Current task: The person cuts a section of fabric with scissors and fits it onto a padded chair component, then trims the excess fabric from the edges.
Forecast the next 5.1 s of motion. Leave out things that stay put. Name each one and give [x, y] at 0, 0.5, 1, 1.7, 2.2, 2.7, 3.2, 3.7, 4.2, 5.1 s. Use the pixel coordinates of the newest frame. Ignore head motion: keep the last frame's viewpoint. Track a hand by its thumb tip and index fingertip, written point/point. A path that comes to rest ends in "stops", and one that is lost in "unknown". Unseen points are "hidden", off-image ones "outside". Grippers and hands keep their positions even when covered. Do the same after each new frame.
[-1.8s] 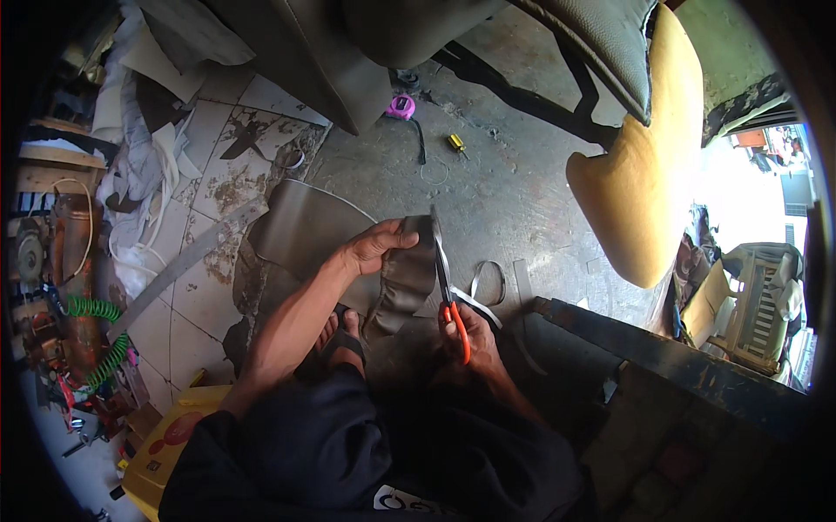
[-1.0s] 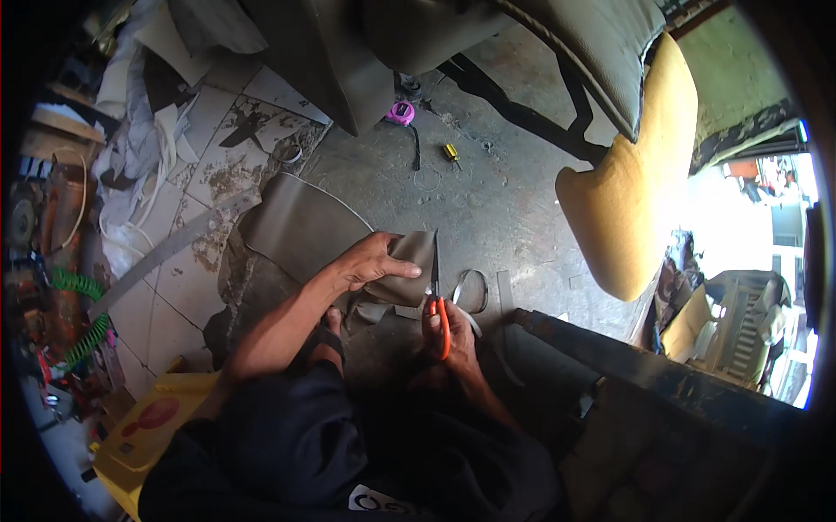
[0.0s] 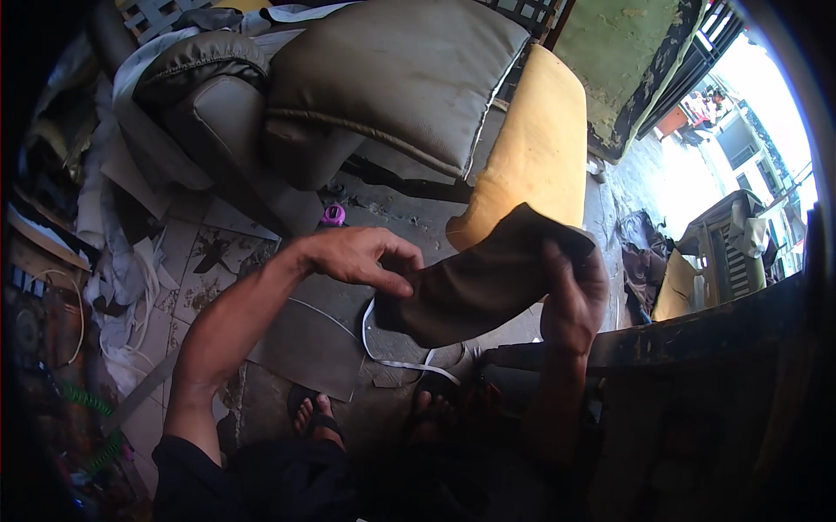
narrow gathered gray vinyl strip: [486, 281] [520, 248] [503, 238] [489, 232] [491, 239] [505, 243] [490, 241] [490, 247] [500, 244] [357, 324]
left hand: [409, 296]/[415, 280] [429, 179]/[435, 171] [435, 130]/[432, 130] [436, 139]/[426, 146] [443, 143]/[423, 149] [416, 127]/[407, 129] [423, 141]/[405, 140] [447, 166]/[447, 186] [459, 151]/[459, 166] [278, 260]/[275, 263]
right hand: [550, 249]/[549, 232] [602, 268]/[600, 258] [582, 276]/[575, 266] [561, 274]/[560, 266] [576, 254]/[562, 255] [598, 280]/[587, 284] [575, 261]/[569, 263] [545, 247]/[543, 235] [548, 239]/[543, 228] [450, 320]/[445, 319]

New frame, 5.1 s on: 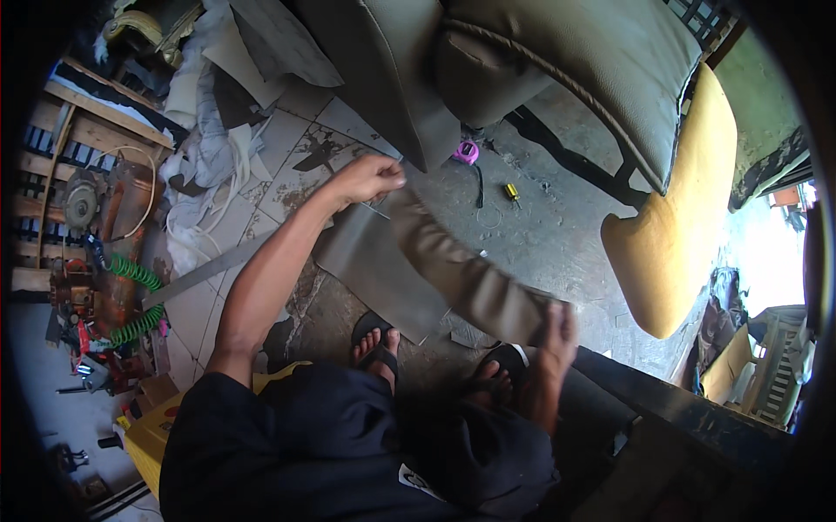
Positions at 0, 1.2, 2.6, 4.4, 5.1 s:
narrow gathered gray vinyl strip: [468, 277] [458, 328] [773, 280] hidden hidden
large sewn gray vinyl cover: hidden hidden outside [417, 280] [428, 303]
gray padded chair cover flap: [607, 72] [607, 72] hidden [639, 89] [639, 89]
left hand: [404, 182]/[399, 184] [438, 325]/[444, 313] unknown
right hand: [558, 307]/[551, 304] [454, 336]/[462, 300] unknown

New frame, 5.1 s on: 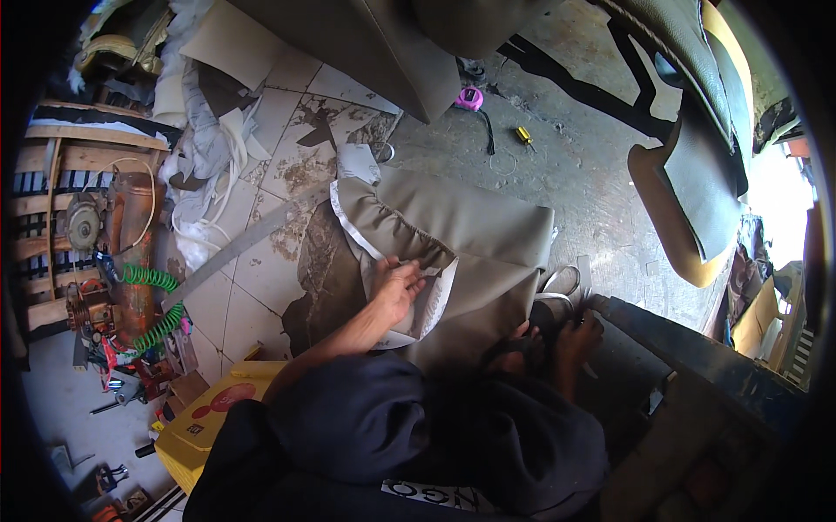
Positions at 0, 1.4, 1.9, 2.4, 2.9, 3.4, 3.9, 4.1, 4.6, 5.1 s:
orange-handled scissors: hidden hidden hidden hidden hidden [541, 391] [515, 369] stops
large sewn gray vinyl cover: [451, 261] [338, 223] [478, 207] [543, 217] [536, 217] [542, 221] [546, 229] stops
left hand: [415, 258]/[407, 253] [200, 299]/[141, 168] [330, 228]/[335, 232] [445, 269]/[451, 264] [448, 279]/[452, 271] [477, 308]/[488, 305] [494, 319]/[503, 317] [494, 318]/[503, 318] [497, 323]/[508, 316] [499, 324]/[509, 320]
right hand: [574, 323]/[590, 315] [413, 280]/[448, 202] [616, 218]/[617, 189] [575, 322]/[583, 311] [569, 337]/[586, 325] [544, 384]/[559, 382] [517, 388]/[524, 382] [515, 388]/[525, 381] [511, 391]/[523, 383] [507, 394]/[522, 388]

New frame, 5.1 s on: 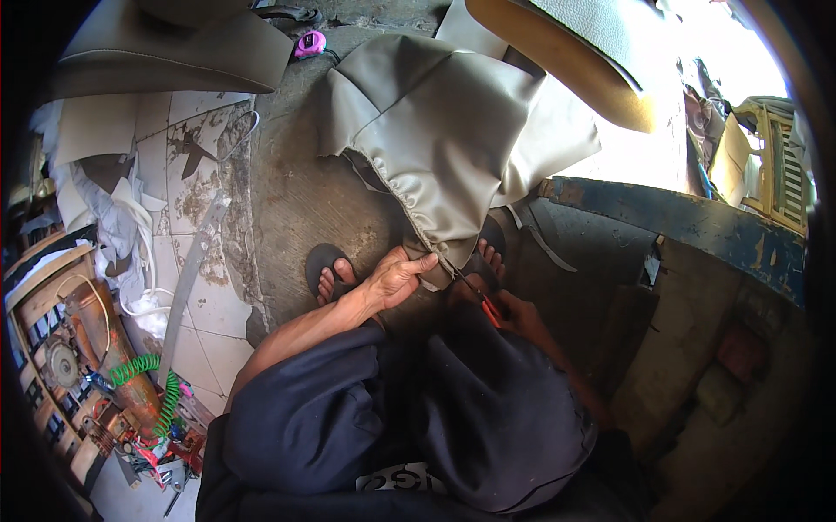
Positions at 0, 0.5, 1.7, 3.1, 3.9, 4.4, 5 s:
orange-handled scissors: [478, 295] [476, 293] [474, 290] [476, 284] [474, 287] [477, 284] [469, 277]
left hand: [432, 255]/[445, 245] [437, 260]/[450, 251] [433, 240]/[447, 224] [417, 224]/[427, 218] [419, 224]/[426, 214] [422, 214]/[429, 201] [425, 207]/[431, 189]
right hand: [479, 321]/[495, 307] [471, 312]/[483, 296] [471, 312]/[484, 298] [467, 306]/[484, 291] [468, 307]/[482, 291] [470, 303]/[482, 285] [458, 287]/[464, 280]

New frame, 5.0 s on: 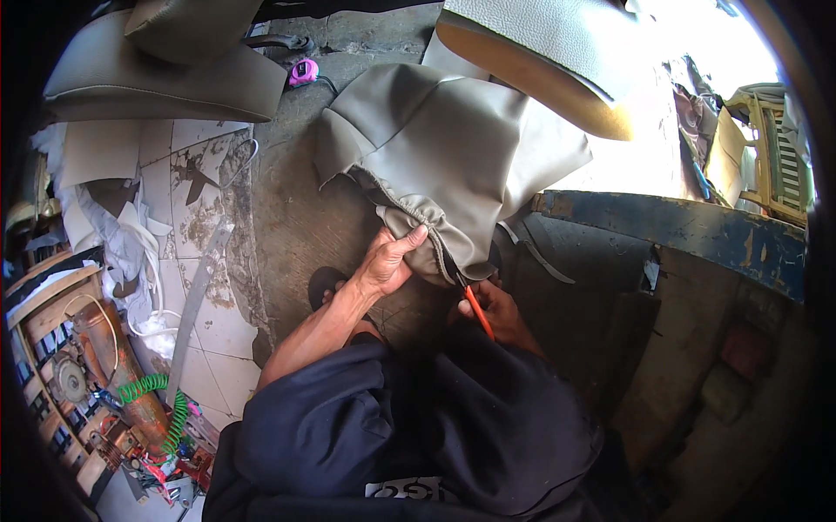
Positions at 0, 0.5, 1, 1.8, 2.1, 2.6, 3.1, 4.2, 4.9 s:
orange-handled scissors: [469, 295] [464, 294] [455, 290] [455, 287] [453, 291] stops
left hand: [423, 229]/[428, 211] [414, 239]/[419, 219] [410, 237]/[414, 221] [396, 230]/[408, 220] [395, 237]/[411, 229] [385, 230]/[406, 224] [386, 227]/[392, 226] [381, 222]/[384, 215] [385, 224]/[389, 218]
right hand: [458, 305]/[464, 298] [455, 307]/[458, 303] [446, 300]/[447, 304] [445, 302]/[458, 296] [445, 308]/[456, 302] [448, 304]/[457, 299] [443, 300]/[457, 291] [437, 299]/[445, 298] [437, 303]/[449, 300]

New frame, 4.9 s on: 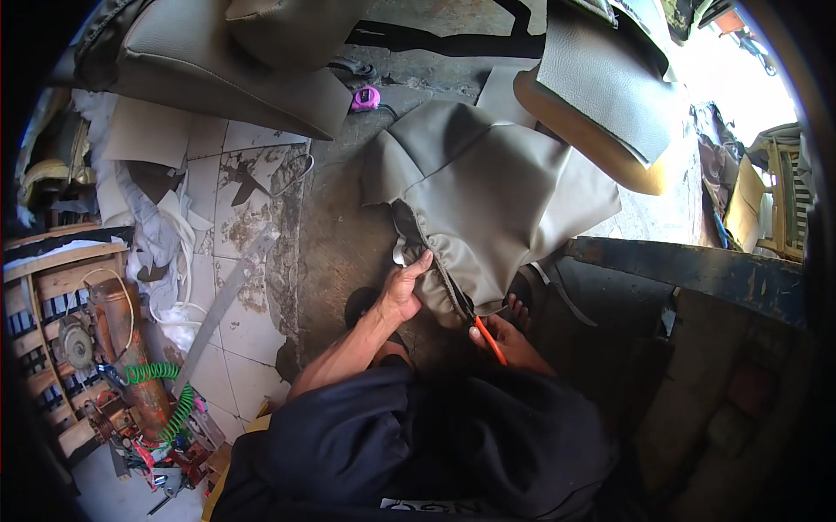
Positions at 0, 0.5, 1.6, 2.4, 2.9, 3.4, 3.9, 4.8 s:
orange-handled scissors: [478, 322] [484, 323] [469, 306] [474, 321] [469, 320] stops
left hand: [426, 254]/[430, 249] [442, 265]/[440, 252] [444, 267]/[440, 257] [407, 250]/[419, 243] [425, 263]/[426, 263] [422, 264]/[424, 257] [425, 265]/[424, 253] [425, 252]/[429, 248]
right hand: [468, 333]/[477, 332] [478, 338]/[496, 333] [461, 309]/[469, 320] [466, 335]/[487, 323] [462, 335]/[479, 328] [459, 333]/[478, 326] [459, 332]/[466, 332] [457, 330]/[483, 318]

